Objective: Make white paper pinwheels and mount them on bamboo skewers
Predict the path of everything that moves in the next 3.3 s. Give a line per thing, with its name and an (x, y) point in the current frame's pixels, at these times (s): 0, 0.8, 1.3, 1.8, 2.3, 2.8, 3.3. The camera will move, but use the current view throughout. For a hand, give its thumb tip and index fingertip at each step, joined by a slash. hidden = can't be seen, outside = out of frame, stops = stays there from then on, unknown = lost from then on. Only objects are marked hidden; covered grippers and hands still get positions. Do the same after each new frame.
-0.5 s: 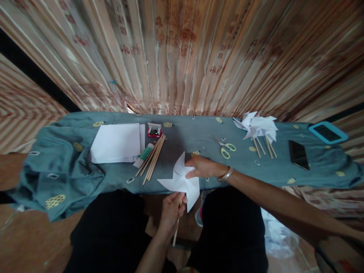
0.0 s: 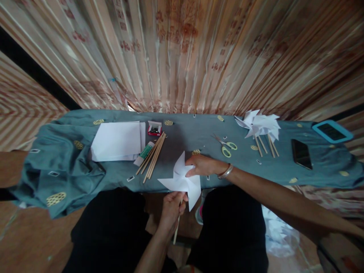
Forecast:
white paper pinwheel on a bamboo skewer: (183, 179) (183, 179) (183, 179) (183, 180) (182, 179) (175, 180) (189, 180)
left hand: (188, 190)/(185, 200) (188, 189)/(186, 200) (188, 189)/(185, 200) (187, 189)/(185, 200) (188, 189)/(185, 200) (180, 189)/(178, 203) (184, 184)/(180, 198)
right hand: (186, 178)/(188, 176) (186, 177)/(190, 174) (185, 178)/(187, 173) (184, 178)/(187, 173) (184, 178)/(187, 174) (183, 172)/(182, 173) (204, 176)/(200, 168)

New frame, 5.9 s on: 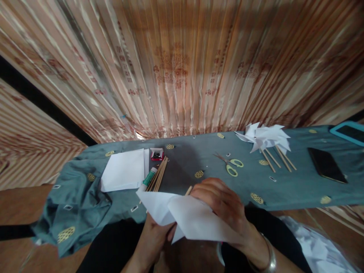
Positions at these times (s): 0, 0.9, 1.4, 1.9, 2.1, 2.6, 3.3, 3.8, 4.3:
white paper pinwheel on a bamboo skewer: (185, 215) (181, 200) (181, 201) (180, 200) (179, 202) stops
left hand: (184, 213)/(174, 227) (182, 221)/(181, 226) (178, 219)/(180, 225) (179, 222)/(181, 229) (178, 223)/(182, 230) (182, 227)/(183, 226) (184, 230)/(183, 228) (183, 227)/(182, 235) (180, 227)/(182, 234)
right hand: (196, 206)/(190, 197) (183, 196)/(183, 194) (182, 198)/(183, 195) (181, 198)/(184, 196) (180, 200)/(186, 196) (181, 202)/(190, 193) (180, 202)/(192, 194) (180, 203)/(191, 197) (180, 203)/(190, 198)

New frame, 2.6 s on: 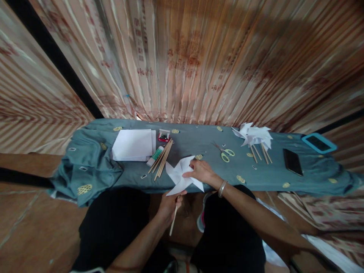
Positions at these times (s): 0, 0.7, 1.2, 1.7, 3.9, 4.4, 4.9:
left hand: (185, 191)/(185, 191) (185, 193)/(185, 192) (185, 192)/(184, 197) (184, 191)/(183, 197) (184, 196)/(184, 206) (184, 193)/(188, 197) unknown

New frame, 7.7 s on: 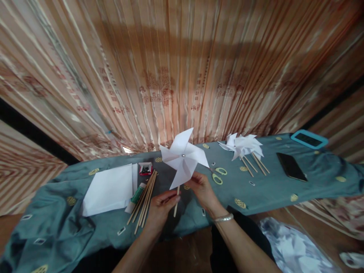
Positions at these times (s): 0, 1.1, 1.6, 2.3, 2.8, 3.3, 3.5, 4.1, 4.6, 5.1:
white paper pinwheel on a bamboo skewer: (183, 157) (177, 158) (175, 156) (177, 158) (178, 157) (179, 158) (181, 159) (183, 161) (181, 167) (182, 166)
left hand: (180, 196)/(179, 192) (173, 194)/(172, 190) (171, 193)/(171, 190) (171, 195)/(172, 191) (172, 195)/(173, 192) (174, 197)/(175, 194) (176, 199)/(176, 195) stops
right hand: (181, 180)/(179, 178) (194, 166)/(193, 160) (196, 177)/(194, 174) (195, 176)/(195, 177) (185, 189)/(185, 183) (200, 173)/(201, 166) (188, 178)/(190, 166) (191, 171)/(192, 164) (182, 193)/(181, 185) (194, 178)/(194, 169)

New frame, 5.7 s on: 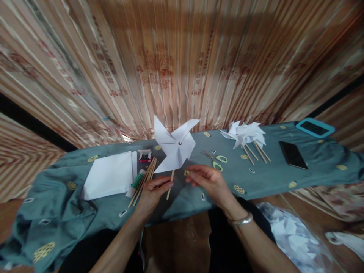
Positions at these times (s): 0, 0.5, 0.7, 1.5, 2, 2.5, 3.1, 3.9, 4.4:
white paper pinwheel on a bamboo skewer: (178, 145) (184, 146) (182, 145) (185, 149) (183, 148) (185, 148) (186, 147) (239, 130) (240, 133)
left hand: (174, 183)/(175, 180) (177, 185)/(177, 181) (175, 184)/(176, 182) (176, 185)/(177, 181) (175, 185)/(177, 182) (176, 186)/(177, 182) (184, 188)/(184, 184) (179, 190)/(181, 187) (181, 191)/(183, 189)
right hand: (190, 174)/(187, 169) (201, 158)/(202, 152) (185, 176)/(183, 171) (199, 161)/(201, 155) (195, 171)/(193, 169) (213, 152)/(214, 148) (181, 177)/(180, 177) (247, 147)/(249, 149) (238, 146)/(242, 149)

